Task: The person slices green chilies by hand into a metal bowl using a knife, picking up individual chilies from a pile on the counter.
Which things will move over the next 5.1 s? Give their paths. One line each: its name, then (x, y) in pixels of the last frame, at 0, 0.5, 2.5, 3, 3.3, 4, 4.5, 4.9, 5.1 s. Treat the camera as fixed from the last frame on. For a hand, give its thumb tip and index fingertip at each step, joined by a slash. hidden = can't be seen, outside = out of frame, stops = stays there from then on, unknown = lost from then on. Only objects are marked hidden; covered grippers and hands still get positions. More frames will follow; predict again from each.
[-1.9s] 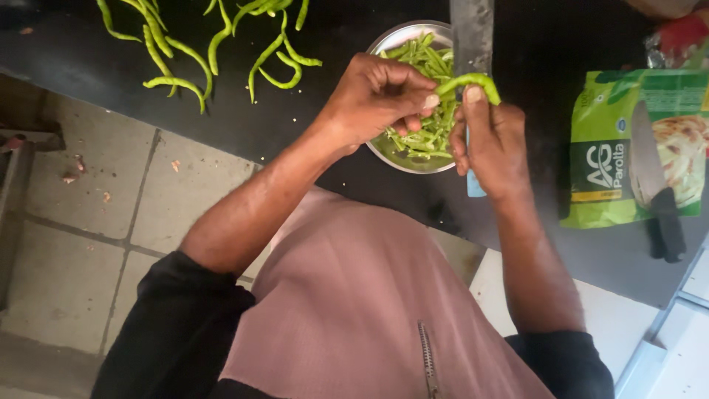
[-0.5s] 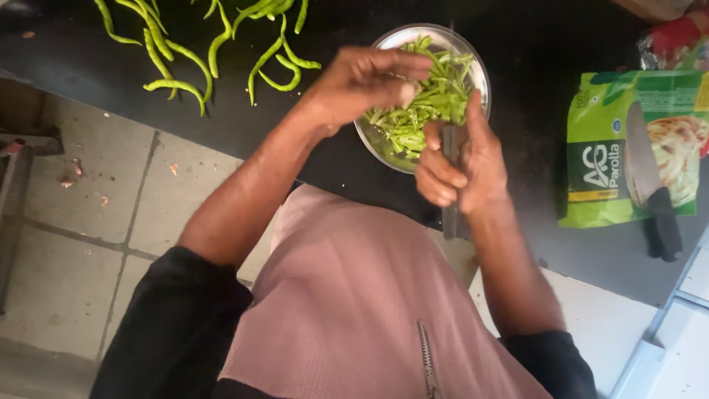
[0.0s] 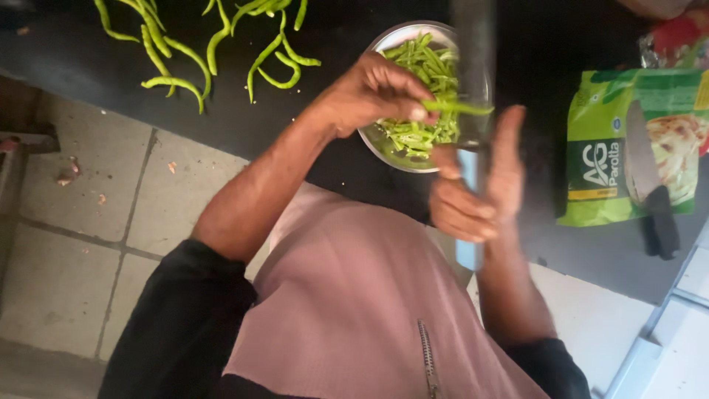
large knife with blue handle: (473, 111) (446, 82) (499, 70) (474, 59) (465, 75) (452, 66) (465, 67) (457, 61) (459, 63)
green chili: hidden hidden hidden (417, 7) (439, 50) (453, 87) (452, 87) (461, 89) (463, 93)
right hand: (524, 112)/(465, 179) (442, 115)/(438, 135) (483, 146)/(484, 132) (469, 104)/(458, 119) (462, 117)/(452, 134) (454, 115)/(450, 131) (461, 112)/(456, 134) (457, 100)/(448, 130) (457, 101)/(449, 134)

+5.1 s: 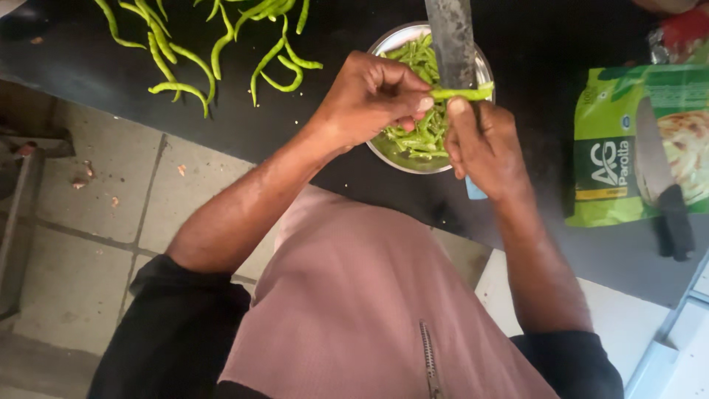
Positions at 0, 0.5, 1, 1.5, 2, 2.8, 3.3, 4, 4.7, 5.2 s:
large knife with blue handle: (455, 64) (457, 68) (448, 66) (444, 77) (440, 99) (477, 89) (449, 73) (456, 77) (483, 52) (467, 50)
green chili: (461, 94) (472, 99) (473, 102) (477, 108) (444, 114) (431, 78) (458, 99) (480, 116) hidden hidden
left hand: (428, 101)/(429, 99) (429, 108)/(431, 103) (425, 106)/(427, 104) (423, 102)/(421, 104) (420, 125)/(438, 110) (412, 94)/(419, 97) (423, 121)/(425, 114) (422, 123)/(430, 108) unknown
right hand: (455, 102)/(450, 135) (459, 101)/(447, 130) (458, 102)/(445, 129) (461, 97)/(432, 126) (503, 91)/(432, 163) (482, 109)/(453, 140) (438, 98)/(436, 131) (462, 110)/(450, 146) (483, 129)/(490, 93) (470, 125)/(475, 89)

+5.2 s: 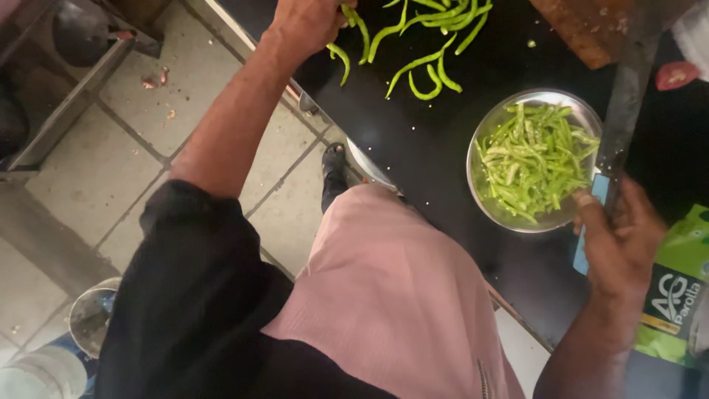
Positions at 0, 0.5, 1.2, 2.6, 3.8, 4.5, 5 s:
large knife with blue handle: (618, 133) (629, 140) (609, 153) (598, 142) (610, 167) (604, 164) (643, 191)
green chili: hidden (431, 4) (595, 121) (605, 184) (587, 171) (586, 173) (564, 132)
right hand: (582, 200)/(603, 171) (588, 194)/(596, 178) (584, 202)/(567, 213) (593, 181)/(554, 201) (637, 184)/(565, 203) (649, 192)/(570, 225) (675, 221)/(586, 225)

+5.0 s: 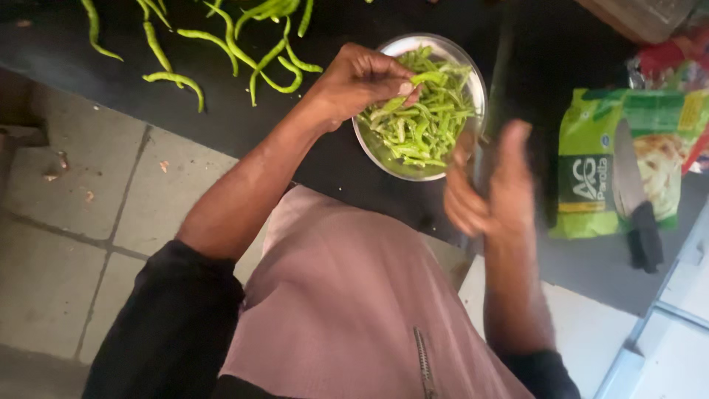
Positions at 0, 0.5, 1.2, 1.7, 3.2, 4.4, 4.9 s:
large knife with blue handle: (491, 111) (448, 76) (447, 97) (476, 97) (484, 140) (521, 15) (505, 60)
green chili: (421, 81) (456, 103) (466, 118) hidden hidden hidden hidden
left hand: (408, 87)/(416, 81) (425, 119)/(424, 115) (422, 113)/(421, 110) (413, 87)/(421, 61) (414, 149)/(427, 93) unknown
right hand: (526, 127)/(460, 160) (441, 106)/(438, 136) (449, 113)/(436, 145) (475, 117)/(482, 85) (492, 204)/(508, 186) (508, 108)/(509, 92) (498, 141)/(496, 129)

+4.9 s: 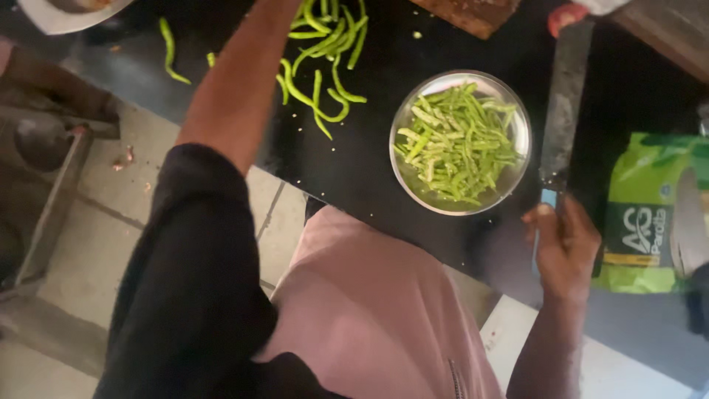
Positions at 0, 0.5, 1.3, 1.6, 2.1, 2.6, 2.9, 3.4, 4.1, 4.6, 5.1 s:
large knife with blue handle: (559, 133) (552, 130) (528, 135) (514, 151) (508, 151) (496, 144) (484, 138) (479, 135) (480, 132) (477, 134) (491, 156)
green chili: hidden hidden hidden (484, 105) (487, 119) (491, 152) (487, 164) (501, 171) (512, 169) (519, 166) (488, 167)
right hand: (544, 209)/(543, 196) (539, 203)/(534, 196) (511, 171)/(513, 167) (508, 187)/(496, 186) (505, 186)/(487, 198) (495, 177)/(480, 193) (493, 177)/(478, 195) (489, 171)/(473, 190) (489, 166)/(477, 187) (486, 167)/(467, 182) (547, 157)/(475, 209)

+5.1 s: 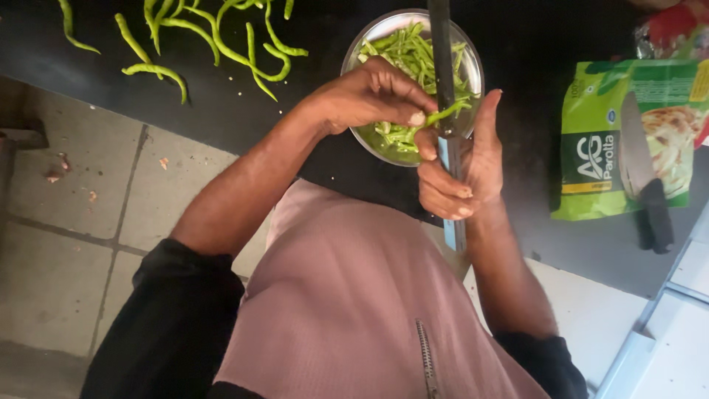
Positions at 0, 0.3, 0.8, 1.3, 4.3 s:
large knife with blue handle: (445, 100) (452, 99) (457, 96) (498, 105) (482, 67)
green chili: (445, 113) (449, 113) (449, 111) (431, 82) hidden
left hand: (419, 118)/(435, 103) (419, 128)/(431, 117) (421, 133)/(441, 105) (406, 95)/(414, 93) outside/(356, 1)
right hand: (502, 93)/(435, 157) (508, 93)/(439, 157) (510, 91)/(444, 155) (534, 102)/(469, 163) (469, 115)/(467, 113)

